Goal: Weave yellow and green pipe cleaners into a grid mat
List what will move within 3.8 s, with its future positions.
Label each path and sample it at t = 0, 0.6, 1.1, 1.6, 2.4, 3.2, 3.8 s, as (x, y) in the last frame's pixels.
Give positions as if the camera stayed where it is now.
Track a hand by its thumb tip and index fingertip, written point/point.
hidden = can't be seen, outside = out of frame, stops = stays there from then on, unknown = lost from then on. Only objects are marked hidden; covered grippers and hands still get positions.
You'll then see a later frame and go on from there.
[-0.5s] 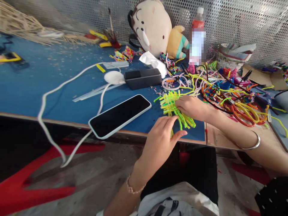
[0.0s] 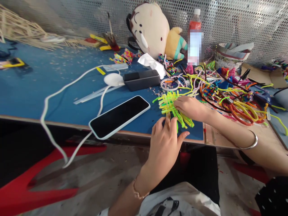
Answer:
left hand: (187, 131)/(178, 121) (179, 128)/(177, 123) (179, 129)/(178, 119) (178, 130)/(178, 119) (184, 137)/(187, 120) (193, 142)/(191, 120) (192, 141)/(191, 120)
right hand: (178, 106)/(175, 108) (178, 106)/(174, 108) (176, 108)/(171, 115) (176, 110)/(169, 114) (182, 103)/(177, 108) (186, 110)/(178, 111) (182, 105)/(179, 112)

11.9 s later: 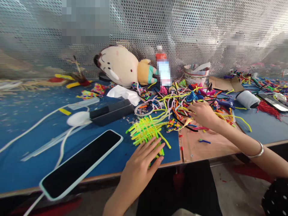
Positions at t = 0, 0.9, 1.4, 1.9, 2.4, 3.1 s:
yellow and green woven pipe cleaner mat: (146, 133) (146, 132) (146, 135) (148, 149) stops
yellow pipe cleaner: (177, 95) (183, 95) (183, 95) (184, 99) (191, 94) (192, 100)
left hand: (161, 157)/(165, 144) (162, 156)/(167, 143) (161, 159)/(165, 145) (168, 118)/(167, 100) (179, 101)/(181, 103) (174, 92)/(179, 90)
right hand: (190, 113)/(188, 113) (203, 98)/(199, 104) (205, 98)/(206, 106) (202, 104)/(198, 108) (208, 102)/(204, 105) (208, 108)/(206, 109)

